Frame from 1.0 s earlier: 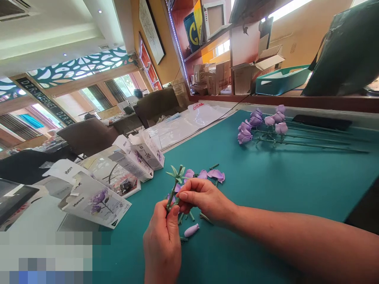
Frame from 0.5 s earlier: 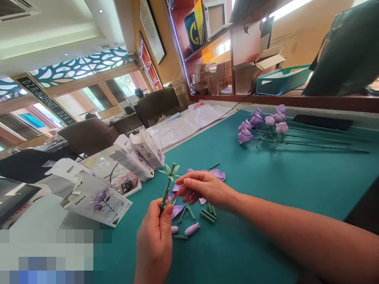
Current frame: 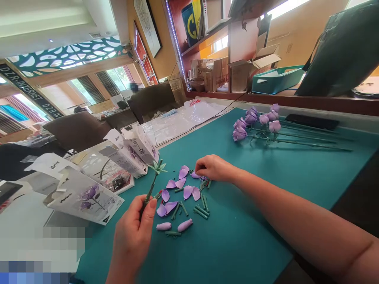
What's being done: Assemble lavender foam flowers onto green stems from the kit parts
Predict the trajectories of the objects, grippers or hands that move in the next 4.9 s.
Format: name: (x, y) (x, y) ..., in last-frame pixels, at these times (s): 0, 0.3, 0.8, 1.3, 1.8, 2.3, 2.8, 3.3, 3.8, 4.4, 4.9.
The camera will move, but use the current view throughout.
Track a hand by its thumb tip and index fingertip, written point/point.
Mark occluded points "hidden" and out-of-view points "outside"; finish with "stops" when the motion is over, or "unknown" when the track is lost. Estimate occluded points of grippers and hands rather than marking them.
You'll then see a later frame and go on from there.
green stem with leafy calyx: (152, 187) (142, 188) (144, 188) (150, 190) (156, 191) (167, 192) stops
small green connector piece: hidden hidden hidden hidden (178, 174) (175, 193) (173, 198) stops
left hand: (155, 200)/(154, 209) (147, 201)/(145, 213) (149, 199)/(147, 214) (153, 201)/(149, 215) (157, 202)/(154, 218) (167, 203)/(166, 214) (170, 202)/(167, 215) (168, 202)/(166, 215) stops
right hand: (199, 173)/(196, 176) (199, 172)/(194, 175) (202, 163)/(198, 164) (190, 171)/(191, 172) (179, 173)/(179, 173) (173, 203)/(170, 196) (174, 201)/(171, 195) (176, 200)/(171, 193) (176, 207)/(169, 197) (174, 207)/(169, 195) (172, 209)/(171, 199)

